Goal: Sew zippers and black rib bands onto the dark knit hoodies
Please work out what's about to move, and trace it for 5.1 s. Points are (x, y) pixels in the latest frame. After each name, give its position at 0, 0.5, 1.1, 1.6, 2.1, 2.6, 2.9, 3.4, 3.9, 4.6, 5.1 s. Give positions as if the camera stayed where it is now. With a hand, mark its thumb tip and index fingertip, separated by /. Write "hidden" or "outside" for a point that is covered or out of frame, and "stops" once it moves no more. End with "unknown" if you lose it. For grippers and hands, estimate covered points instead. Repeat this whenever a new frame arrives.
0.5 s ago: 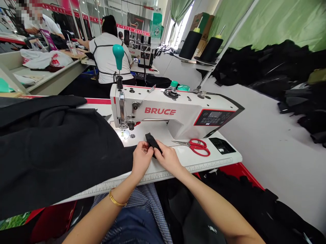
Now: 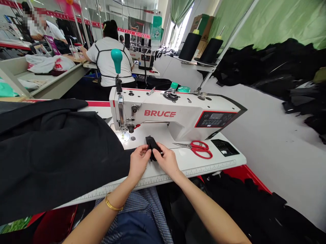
stack of black rib pieces: (152, 147) (162, 129) (159, 130) stops
small black rib piece: hidden (136, 147) (147, 167) (121, 152) (135, 182) (130, 186) (126, 190) (133, 160) (132, 159) (120, 151) (120, 148)
dark knit hoodie: (56, 152) (56, 152) (56, 152) (56, 152) (56, 152) (56, 152) (56, 152) (83, 135) (89, 130) (73, 123) (76, 120)
left hand: (151, 150)/(150, 147) (137, 146)/(135, 147) (156, 172)/(143, 172) (115, 148)/(115, 147) (120, 188)/(126, 182) (122, 182)/(114, 195) (126, 179)/(125, 178) (131, 154)/(127, 157) (131, 153)/(128, 154) (119, 148)/(123, 145) (120, 143)/(123, 141)
right hand: (154, 150)/(152, 144) (165, 135)/(161, 129) (147, 168)/(142, 164) (168, 143)/(168, 140) unknown

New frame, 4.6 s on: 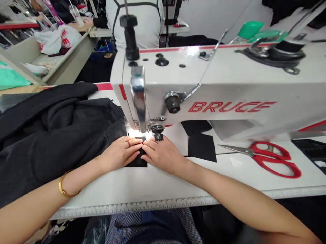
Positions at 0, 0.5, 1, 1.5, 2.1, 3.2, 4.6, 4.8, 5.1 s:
small black rib piece: (139, 156) (139, 153) (141, 148) (140, 149) (138, 139) (119, 162) hidden hidden hidden
dark knit hoodie: (59, 132) (64, 129) (62, 129) (60, 131) (64, 125) (23, 170) outside (46, 178) (55, 169)
left hand: (138, 153)/(143, 147) (138, 146)/(143, 141) (138, 145)/(142, 141) (136, 148)/(142, 145) (137, 137)/(142, 137) (88, 170)/(86, 151) unknown
right hand: (142, 156)/(146, 150) (142, 148)/(145, 144) (155, 129)/(152, 139) (151, 147)/(144, 149) (151, 135)/(151, 142) (146, 143)/(147, 147) (96, 171)/(90, 161) (97, 164)/(101, 151) (93, 192)/(99, 179)

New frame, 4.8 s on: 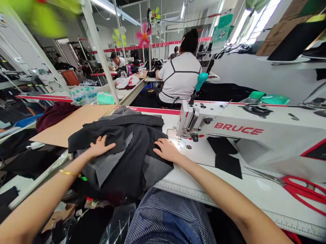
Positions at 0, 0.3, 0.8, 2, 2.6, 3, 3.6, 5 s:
small black rib piece: (228, 165) (228, 165) (228, 165) (228, 165) (222, 163) (189, 178) (184, 156) (173, 152)
dark knit hoodie: (122, 150) (127, 148) (129, 138) (146, 130) (158, 132) (150, 136) (151, 131) (148, 129)
left hand: (116, 143)/(107, 135) (124, 134)/(116, 127) (125, 126)/(116, 122) (176, 145)/(169, 136) (186, 154)/(181, 146) (192, 173)/(192, 179) (185, 151)/(180, 151) (173, 149)/(172, 144)
right hand: (154, 150)/(154, 145) (152, 163)/(153, 159) (156, 162)/(151, 163) (185, 154)/(182, 153) (224, 169)/(222, 166) (205, 181)/(202, 176) (191, 162)/(193, 156) (179, 159)/(178, 158)

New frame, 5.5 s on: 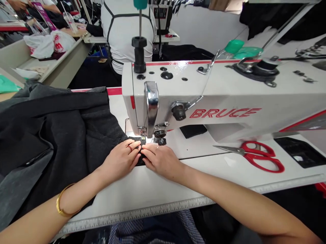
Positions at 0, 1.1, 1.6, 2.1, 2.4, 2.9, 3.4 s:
small black rib piece: (139, 151) (143, 147) (142, 147) (142, 142) (140, 136) (141, 138) (132, 139)
dark knit hoodie: (56, 142) (73, 134) (69, 136) (73, 132) (70, 130) (65, 133) (44, 152)
left hand: (140, 154)/(141, 148) (142, 147)/(144, 143) (141, 148)/(142, 144) (141, 141)/(139, 142) (138, 132)/(136, 138) (139, 136)/(134, 141) (121, 131)/(132, 131)
right hand: (145, 157)/(143, 153) (155, 136)/(153, 145) (149, 152)/(147, 156) (148, 147)/(147, 149) (150, 141)/(155, 147) (154, 135)/(154, 142) (104, 161)/(108, 148)

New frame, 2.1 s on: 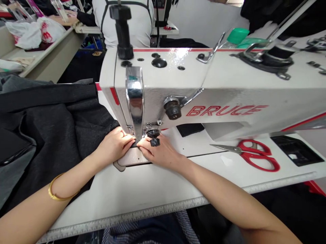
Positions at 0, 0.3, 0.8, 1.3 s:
small black rib piece: (134, 142) (133, 135) (134, 137) (124, 137)
dark knit hoodie: (51, 132) (48, 129) (43, 133) (19, 154)
left hand: (134, 140)/(132, 140) (131, 131)/(129, 137) (132, 134)/(127, 140) (112, 129)/(125, 129)
right hand: (141, 147)/(141, 148) (143, 140)/(149, 146) (148, 134)/(148, 141) (94, 162)/(97, 147)

